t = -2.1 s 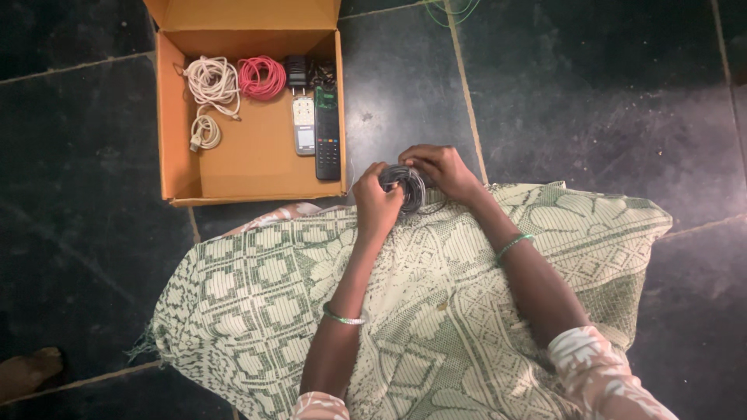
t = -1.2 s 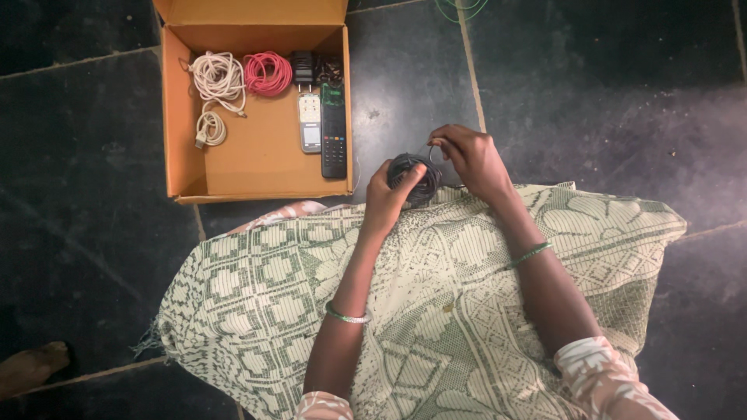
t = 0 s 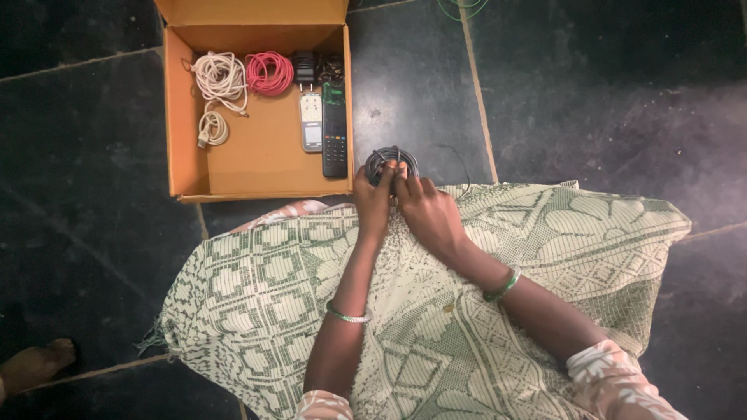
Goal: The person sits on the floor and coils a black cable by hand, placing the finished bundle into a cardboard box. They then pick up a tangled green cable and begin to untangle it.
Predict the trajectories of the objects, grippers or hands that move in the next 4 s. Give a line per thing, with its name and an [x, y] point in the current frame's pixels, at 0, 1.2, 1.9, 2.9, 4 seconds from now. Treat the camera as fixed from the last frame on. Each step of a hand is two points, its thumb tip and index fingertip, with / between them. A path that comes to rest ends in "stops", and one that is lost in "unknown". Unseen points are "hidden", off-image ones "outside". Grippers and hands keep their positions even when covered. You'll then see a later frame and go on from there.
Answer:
coiled black cable: [392, 169] [406, 176] [414, 183] [415, 192] [401, 181]
left hand: [394, 165]/[395, 167] [414, 174]/[400, 163] [423, 177]/[411, 154] [420, 187]/[417, 164] [404, 177]/[396, 158]
right hand: [415, 190]/[403, 173] [448, 154]/[442, 153] [434, 185]/[419, 178] [438, 209]/[416, 187] [487, 138]/[489, 144]

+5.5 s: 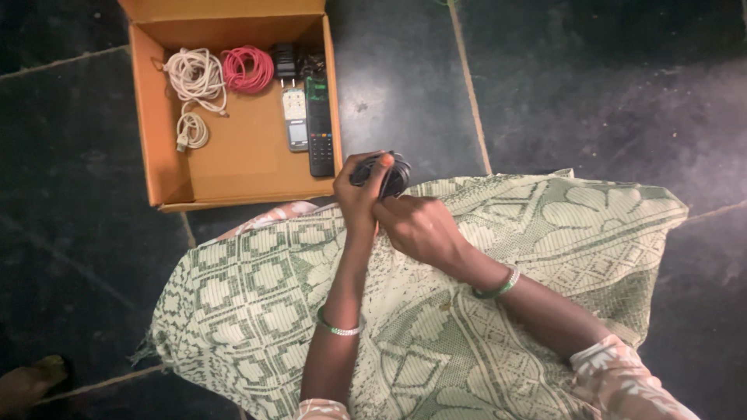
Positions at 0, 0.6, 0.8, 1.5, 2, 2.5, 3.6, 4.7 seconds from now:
coiled black cable: [383, 175] [398, 166] [398, 170] [384, 169] [394, 187] [397, 180] [374, 169] [401, 171]
left hand: [388, 159]/[383, 156] [404, 175]/[397, 148] [404, 177]/[397, 145] [384, 169]/[378, 150] [392, 185]/[382, 168] [401, 180]/[400, 161] [381, 162]/[369, 148] [403, 175]/[398, 154]
right hand: [392, 216]/[392, 218] [410, 203]/[404, 199] [408, 215]/[408, 208] [411, 174]/[397, 160] [410, 174]/[400, 166] [426, 164]/[421, 170] [444, 141]/[454, 173] [400, 196]/[409, 196]

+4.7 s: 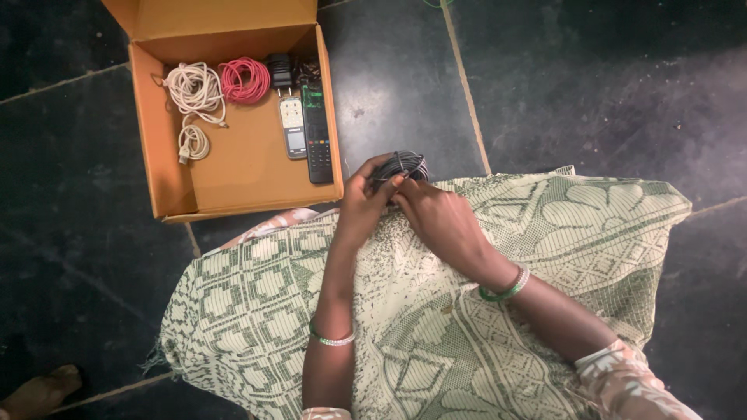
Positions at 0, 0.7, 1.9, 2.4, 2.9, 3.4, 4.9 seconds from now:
coiled black cable: [399, 170] [400, 167] [405, 189] [399, 173] [393, 185] [398, 177] [396, 173]
left hand: [401, 175]/[396, 154] [398, 169]/[386, 151] [401, 183]/[388, 173] [426, 179]/[400, 138] [377, 163]/[392, 154] [351, 166]/[384, 140] [400, 175]/[385, 144]
right hand: [398, 195]/[407, 195] [415, 177]/[414, 156] [435, 177]/[410, 170] [418, 170]/[412, 163] [417, 184]/[405, 184] [423, 170]/[419, 164] [423, 175]/[408, 153]

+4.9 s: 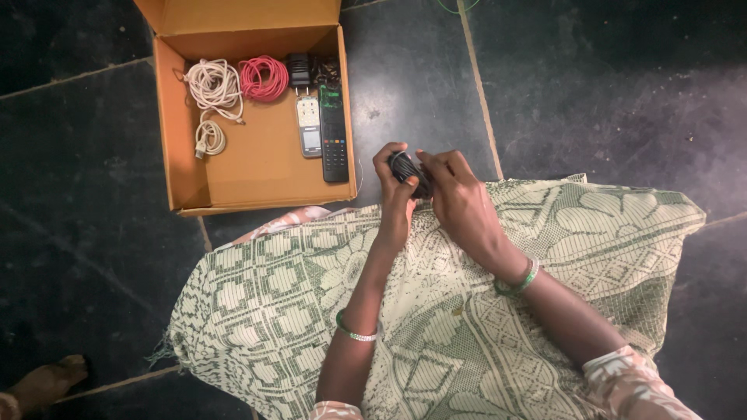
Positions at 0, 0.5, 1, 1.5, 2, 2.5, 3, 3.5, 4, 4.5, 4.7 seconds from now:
coiled black cable: [409, 174] [403, 175] [402, 176] [398, 178] [399, 181] [396, 173] [393, 168] [387, 169] [409, 155] [397, 175] [397, 176]
left hand: [413, 176]/[397, 145] [397, 171]/[390, 146] [396, 173]/[393, 149] [397, 172]/[386, 151] [390, 167]/[391, 153] [394, 173]/[388, 152] [381, 164]/[384, 147] [377, 164]/[376, 146] [415, 169]/[394, 136] [414, 166]/[401, 161] [414, 166]/[402, 163]
right hand: [436, 176]/[421, 154] [432, 179]/[411, 159] [423, 186]/[425, 179] [424, 183]/[418, 176] [419, 180]/[412, 177] [414, 197]/[413, 183] [411, 202]/[405, 189] [396, 199]/[394, 187] [452, 148]/[453, 146] [428, 175]/[427, 166] [428, 177]/[426, 171]

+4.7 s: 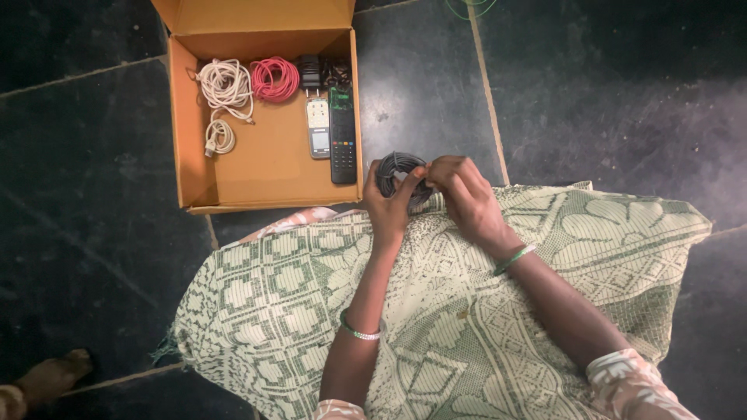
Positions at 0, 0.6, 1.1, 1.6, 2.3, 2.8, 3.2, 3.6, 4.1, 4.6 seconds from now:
coiled black cable: [403, 178] [417, 181] [413, 179] [399, 176] [354, 188] [267, 176] [273, 167] [264, 160] [254, 152] [239, 152]
left hand: [420, 169]/[408, 166] [394, 165]/[408, 169] [385, 167]/[405, 161] [362, 169]/[381, 138] [340, 200]/[337, 179] [258, 177]/[253, 165] [266, 162]/[255, 154] [261, 174]/[250, 160] stops
right hand: [434, 180]/[432, 174] [433, 175]/[433, 169] [436, 163]/[434, 158] [400, 208]/[404, 164] [388, 160]/[371, 154] [296, 171]/[290, 152] [287, 164]/[288, 136] [287, 176]/[293, 135] [283, 165]/[288, 124] [292, 167]/[293, 128]

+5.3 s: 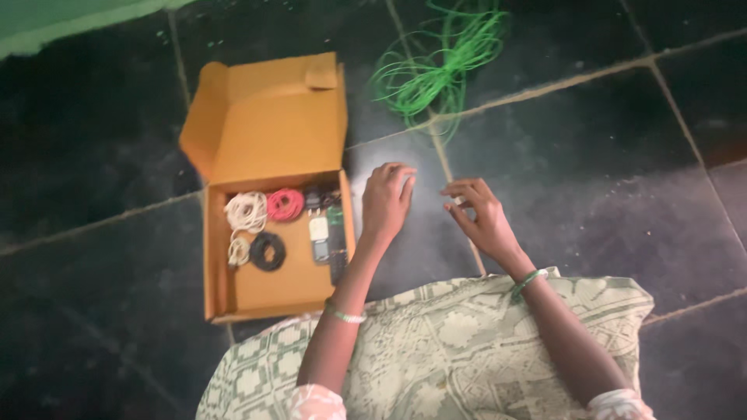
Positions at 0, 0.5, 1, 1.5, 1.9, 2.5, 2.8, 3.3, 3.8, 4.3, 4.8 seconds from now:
tangled green cable: [447, 70] [448, 60] [472, 127] [462, 225] [465, 246] [463, 246] [466, 248] [467, 242] [482, 214] [482, 221] [480, 225]
left hand: [412, 180]/[410, 170] [454, 124]/[428, 103] [464, 194]/[455, 173] [423, 274]/[415, 252] [446, 288]/[416, 258] [427, 260]/[424, 253] [396, 250]/[402, 242] [419, 259]/[401, 248] [441, 277]/[437, 269] [438, 260]/[449, 258] [450, 253]/[443, 247]
right hand: [447, 206]/[444, 191] [466, 189]/[466, 174] [493, 182]/[495, 171] [477, 218]/[469, 206] [453, 265]/[449, 228] [447, 256]/[453, 234] [450, 259]/[453, 237] [454, 250]/[456, 229] [467, 231]/[481, 217] [464, 241]/[459, 219] [446, 246]/[443, 223]

